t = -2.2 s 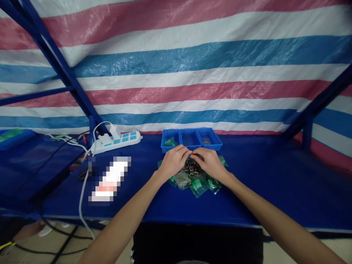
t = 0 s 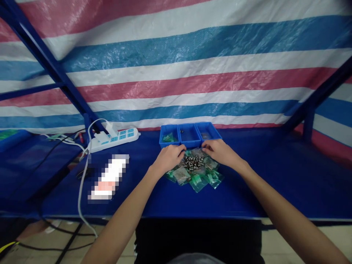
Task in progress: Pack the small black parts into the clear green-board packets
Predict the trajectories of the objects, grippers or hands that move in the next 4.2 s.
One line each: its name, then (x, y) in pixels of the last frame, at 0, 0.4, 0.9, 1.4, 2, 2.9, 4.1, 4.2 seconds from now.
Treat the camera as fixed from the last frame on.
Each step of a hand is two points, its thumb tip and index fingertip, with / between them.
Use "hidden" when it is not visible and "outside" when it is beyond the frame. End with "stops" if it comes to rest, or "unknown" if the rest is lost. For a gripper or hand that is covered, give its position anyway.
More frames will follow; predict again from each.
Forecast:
clear packet of grey parts: (198, 153) (197, 150) (197, 147) (191, 147) stops
left hand: (183, 152)/(186, 152) (186, 153)/(188, 153) (188, 151)/(191, 143) (188, 147)/(188, 147) (188, 150)/(192, 143) stops
right hand: (203, 149)/(201, 149) (202, 149)/(197, 146) (200, 142)/(199, 138) (195, 148)/(193, 147) (194, 146)/(194, 147) (195, 143)/(196, 151) (193, 145)/(189, 148) (193, 146)/(193, 152)

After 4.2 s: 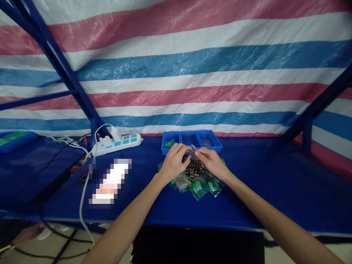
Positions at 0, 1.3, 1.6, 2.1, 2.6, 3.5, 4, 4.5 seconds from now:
clear packet of grey parts: (192, 153) (191, 152) (193, 153) (208, 142) stops
clear green-board packet: hidden hidden hidden (220, 162) (218, 163) (209, 147) (198, 158) (197, 155)
left hand: (190, 155)/(193, 151) (184, 154)/(189, 149) (183, 154)/(187, 155) (185, 153)/(189, 150) (186, 155)/(190, 152) (191, 158)/(194, 153) (192, 162)/(193, 154) (190, 158)/(192, 151)
right hand: (194, 152)/(194, 158) (194, 155)/(194, 157) (197, 153)/(196, 153) (218, 140)/(213, 136) (211, 153)/(209, 153) (212, 147)/(208, 146) (198, 152)/(196, 150) (202, 154)/(194, 150)

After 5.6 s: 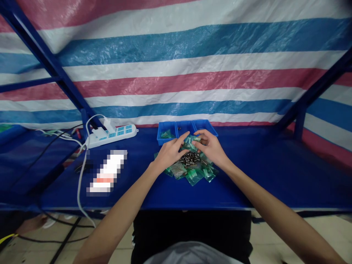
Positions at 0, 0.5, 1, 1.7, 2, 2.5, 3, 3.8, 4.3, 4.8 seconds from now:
clear green-board packet: (191, 143) (189, 140) (190, 142) (188, 139) (190, 140) (188, 138) (191, 141) (170, 131) (166, 133) (166, 133)
left hand: (187, 150)/(189, 132) (184, 146)/(189, 135) (187, 149)/(190, 132) (188, 142)/(180, 144) (191, 148)/(186, 137) (186, 148)/(188, 133) (186, 142)/(185, 137) (168, 133)/(165, 132) (177, 140)/(180, 138) (183, 153)/(187, 152)
right hand: (192, 142)/(194, 136) (194, 140)/(192, 135) (196, 138)/(198, 138) (192, 141)/(197, 147) (192, 142)/(198, 148) (192, 142)/(190, 140) (191, 145)/(187, 139) (192, 144)/(191, 144) (196, 152)/(194, 154) (196, 152)/(192, 154)

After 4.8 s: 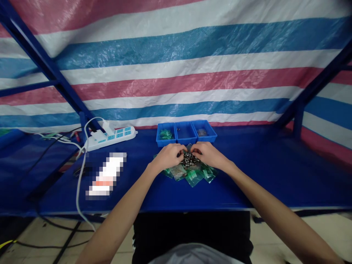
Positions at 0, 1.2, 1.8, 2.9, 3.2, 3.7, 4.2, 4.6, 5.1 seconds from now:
small black part: (190, 153) (187, 147) (187, 148) (187, 148) (188, 147) stops
left hand: (182, 154)/(187, 153) (187, 149)/(188, 147) (186, 150)/(185, 150) (187, 151)/(186, 150) (187, 148)/(187, 147) (186, 146)/(187, 147) (187, 147)/(188, 146) (187, 147)/(187, 146) (185, 146)/(189, 144)
right hand: (195, 153)/(191, 155) (189, 148)/(189, 150) (189, 149)/(187, 150) (190, 148)/(187, 150) (191, 147)/(187, 151) (189, 148)/(187, 152) (192, 148)/(187, 151) (190, 148)/(188, 149) (189, 147)/(189, 152)

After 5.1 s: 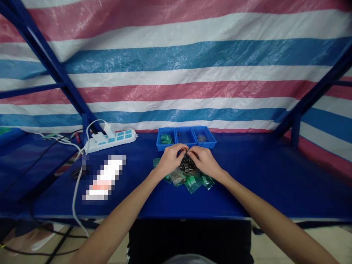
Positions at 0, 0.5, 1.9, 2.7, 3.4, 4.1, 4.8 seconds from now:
small black part: (188, 150) (187, 150) (192, 144) hidden hidden hidden hidden
clear packet of grey parts: hidden hidden hidden (189, 154) (188, 149) (188, 147) (186, 146)
left hand: (185, 151)/(189, 149) (187, 152)/(187, 151) (184, 152)/(187, 151) (181, 156)/(183, 154) (185, 152)/(185, 153) (182, 153)/(185, 145) (182, 148)/(184, 149)
right hand: (189, 153)/(189, 158) (190, 151)/(187, 151) (190, 142)/(192, 142) (193, 154)/(189, 150) (194, 148)/(190, 146) (190, 150)/(190, 146) (188, 149)/(188, 146)

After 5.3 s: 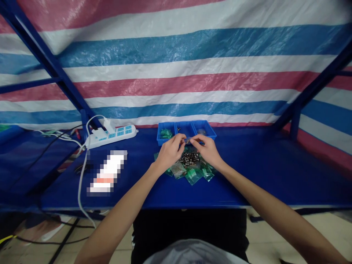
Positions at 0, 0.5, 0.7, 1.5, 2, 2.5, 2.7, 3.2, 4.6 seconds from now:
clear packet of grey parts: (187, 140) (191, 139) (188, 141) (188, 141) (197, 133) (202, 132) stops
clear green-board packet: hidden hidden hidden hidden hidden hidden (185, 149) (185, 149) (190, 143)
right hand: (191, 140)/(190, 143) (189, 141)/(191, 140) (191, 139)/(189, 142) (190, 141)/(190, 144) (200, 133)/(198, 131) (204, 133)/(202, 131) (196, 142)/(193, 143) (191, 150)/(188, 149) (193, 136)/(191, 138)

